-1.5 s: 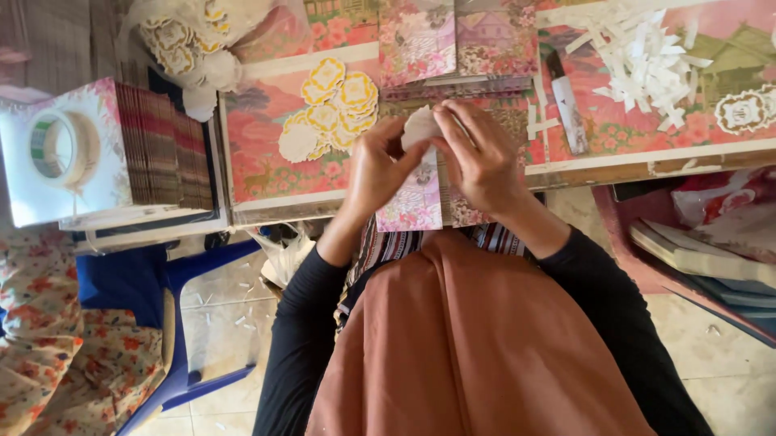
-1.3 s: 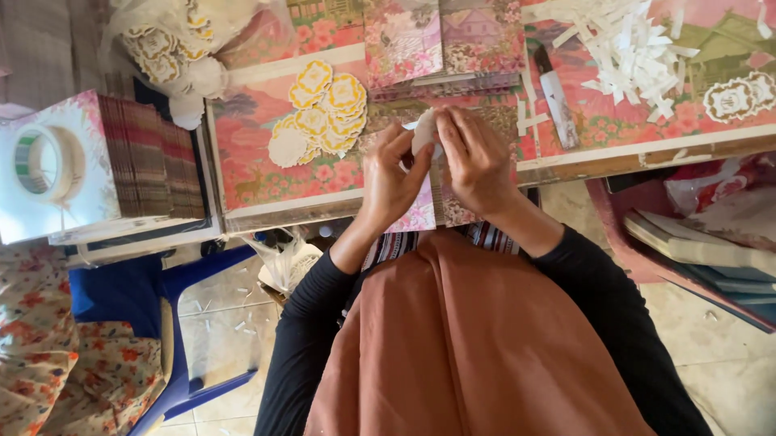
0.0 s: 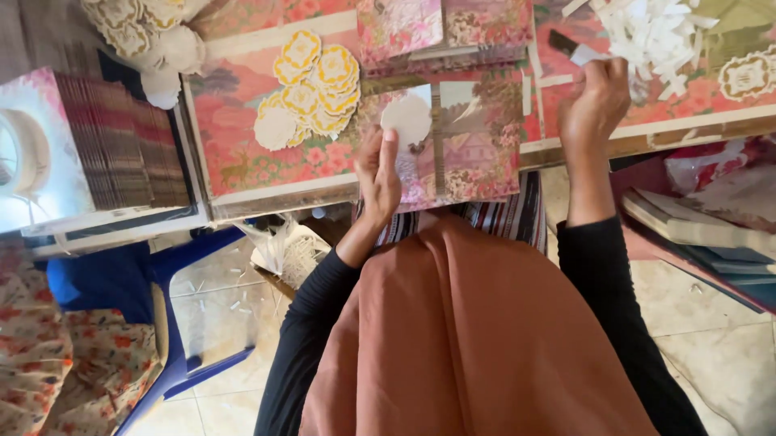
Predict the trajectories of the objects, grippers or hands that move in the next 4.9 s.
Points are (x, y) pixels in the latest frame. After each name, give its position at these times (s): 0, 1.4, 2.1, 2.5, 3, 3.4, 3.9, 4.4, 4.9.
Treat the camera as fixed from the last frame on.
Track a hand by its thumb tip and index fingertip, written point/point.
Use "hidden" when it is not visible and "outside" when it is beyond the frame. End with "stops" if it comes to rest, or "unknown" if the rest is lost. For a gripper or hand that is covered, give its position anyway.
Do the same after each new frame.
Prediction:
pink floral gatefold card: (444, 22) (444, 22) (447, 16) (437, 158) (437, 162) (427, 162) stops
white and gold monogram label: (406, 119) (437, 139) (434, 142) hidden hidden hidden hidden hidden hidden
white and gold monogram label: hidden hidden hidden (301, 67) (300, 77) (270, 64) (440, 135) (460, 130) (468, 108)
left hand: (388, 134)/(386, 162) (430, 143)/(407, 151) (327, 46)/(293, 43) (312, 81)/(296, 67) (290, 73)/(285, 67) (294, 80)/(272, 72) (432, 139)/(428, 138) (458, 149)/(462, 139) (457, 127)/(461, 120)
right hand: (594, 87)/(580, 80) (445, 133)/(450, 121) (484, 69)/(476, 46) (461, 190)/(454, 169) (455, 216)/(451, 171) (464, 174)/(467, 143) (441, 128)/(445, 108) (464, 123)/(459, 103) (516, 90)/(518, 91)

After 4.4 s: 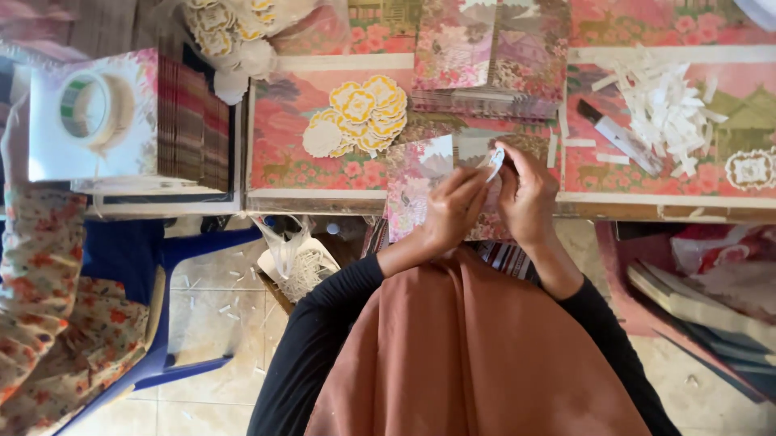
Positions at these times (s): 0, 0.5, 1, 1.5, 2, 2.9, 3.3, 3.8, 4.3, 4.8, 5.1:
pink floral gatefold card: (492, 42) (492, 42) (492, 42) (492, 42) (492, 42) (492, 42) (488, 81) (471, 172) (469, 181) stops
white and gold monogram label: (495, 163) (503, 147) (500, 150) (463, 180) (459, 186) (470, 178) (470, 178) hidden hidden hidden hidden
white and gold monogram label: hidden hidden hidden hidden hidden hidden hidden (369, 93) (466, 157) (484, 160) (481, 149)
left hand: (487, 182)/(493, 174) (489, 163)/(493, 158) (467, 182)/(459, 161) (450, 181)/(441, 188) (449, 184)/(434, 195) (474, 234)/(468, 191) (388, 122)/(370, 99) (366, 104)/(358, 101) (467, 170)/(460, 172) (480, 167)/(469, 182) (476, 163)/(468, 158)
right hand: (499, 159)/(497, 140) (545, 142)/(547, 143) (504, 161)/(515, 159) (472, 181)/(475, 165) (467, 187)/(475, 175) (477, 150)/(504, 129) (517, 114)/(507, 93) (483, 204)/(492, 178) (480, 157)/(484, 150) (572, 144)/(565, 139) (494, 163)/(496, 163)

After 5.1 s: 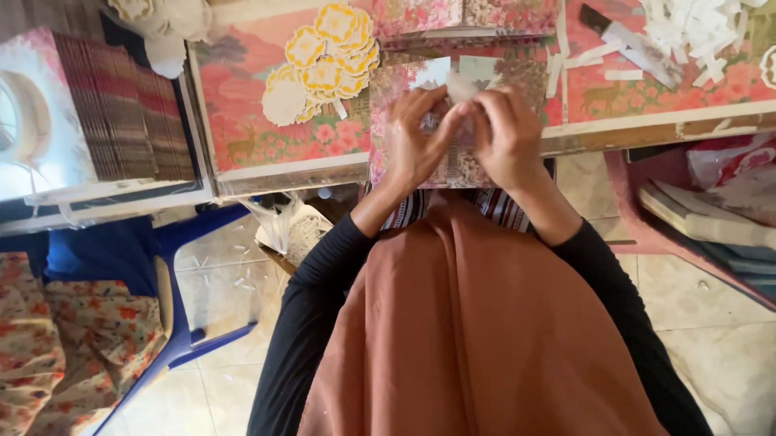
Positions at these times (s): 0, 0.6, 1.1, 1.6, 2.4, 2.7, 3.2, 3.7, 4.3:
pink floral gatefold card: (463, 15) hidden hidden hidden (443, 138) stops
white and gold monogram label: (463, 88) (459, 124) (452, 128) (455, 121) hidden hidden hidden hidden hidden
white and gold monogram label: (284, 103) (284, 103) (284, 103) (285, 94) (428, 106) (457, 115) (477, 105) (466, 109) (441, 133)
left hand: (457, 109)/(448, 103) (443, 124)/(428, 128) (439, 125)/(420, 133) (301, 100)/(262, 72) (423, 120)/(411, 105) (448, 132)/(451, 143) (465, 118)/(451, 149) (426, 127)/(423, 112) (431, 138)/(419, 146)
right hand: (478, 105)/(480, 105) (465, 120)/(474, 108) (456, 127)/(468, 115) unknown

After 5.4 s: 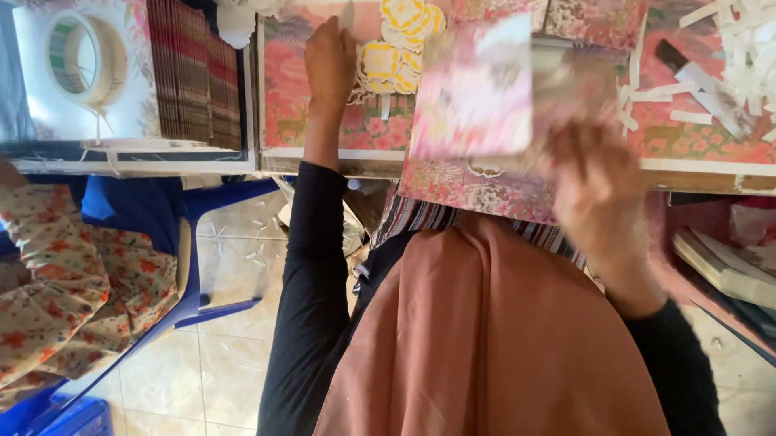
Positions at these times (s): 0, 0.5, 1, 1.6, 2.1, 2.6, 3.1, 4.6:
pink floral gatefold card: (524, 94) (503, 160) stops
pink floral gatefold card: hidden (569, 26) (569, 26) (569, 26) (569, 26) (569, 26) hidden (535, 42)
white and gold monogram label: (347, 17) (504, 136) (521, 129) (539, 138) (533, 128) (542, 130) (517, 138) (503, 155)
left hand: (341, 34)/(344, 35) (502, 143)/(509, 125) (514, 143)/(512, 152) (537, 147)/(527, 164) (519, 133)/(496, 157) (526, 138)/(510, 161) (484, 140)/(479, 137) (460, 127)/(444, 123)
right hand: (558, 139)/(559, 124) (517, 121)/(535, 99) (525, 128)/(531, 114) (547, 131)/(548, 127) (616, 114)/(608, 111) (655, 114)/(652, 102) (520, 144)/(534, 139) (585, 55)/(573, 15)

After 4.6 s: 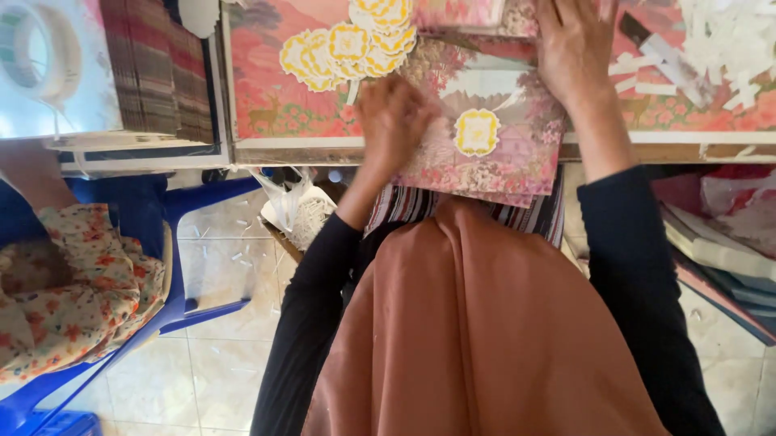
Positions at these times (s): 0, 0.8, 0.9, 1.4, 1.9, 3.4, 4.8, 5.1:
pink floral gatefold card: (500, 15) (470, 138) (472, 135) (483, 144) stops
white and gold monogram label: hidden hidden outside (447, 43) (498, 110) (480, 131) (468, 138) (467, 138)
left hand: (432, 106)/(416, 103) outside/(358, 6) (369, 3)/(357, 6) (441, 42)/(423, 68) (503, 125)/(498, 130) (449, 126)/(446, 126) (447, 152)/(445, 145) (451, 140)/(444, 143)
right hand: (551, 26)/outside (481, 198)/(494, 161) (484, 199)/(495, 161) (523, 103)/(538, 84) (516, 100)/(518, 102) (491, 133)/(503, 117) (479, 135)/(484, 117) (479, 135)/(484, 117)

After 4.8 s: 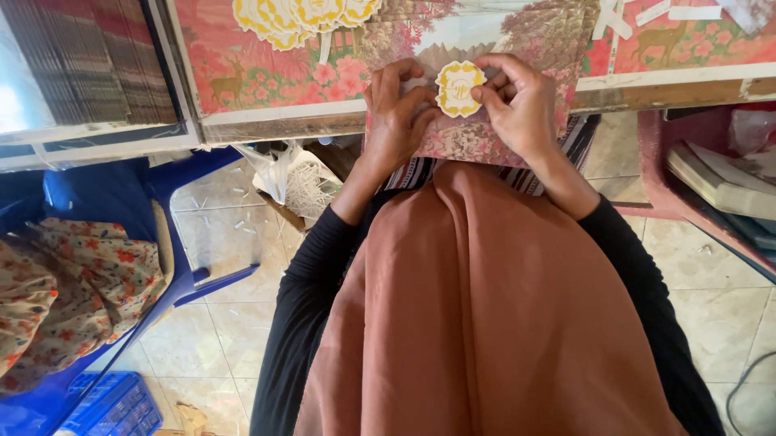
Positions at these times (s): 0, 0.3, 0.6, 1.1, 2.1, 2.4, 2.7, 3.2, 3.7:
pink floral gatefold card: hidden hidden hidden outside (464, 91) stops
white and gold monogram label: hidden hidden hidden hidden (474, 43) (502, 57) (505, 50) (502, 35) (491, 52)
left hand: (435, 109)/(432, 102) (436, 97)/(430, 100) (446, 95)/(425, 103) outside (482, 76)/(457, 106) (513, 88)/(512, 97) (516, 80)/(511, 92) (497, 58)/(491, 75) (433, 64)/(432, 50)
right hand: (471, 86)/(476, 65) (471, 87)/(475, 64) (467, 89)/(473, 62) outside (508, 30)/(513, 25) (538, 28)/(531, 36) (535, 35)/(542, 32) outside/(622, 1) (498, 60)/(518, 42)

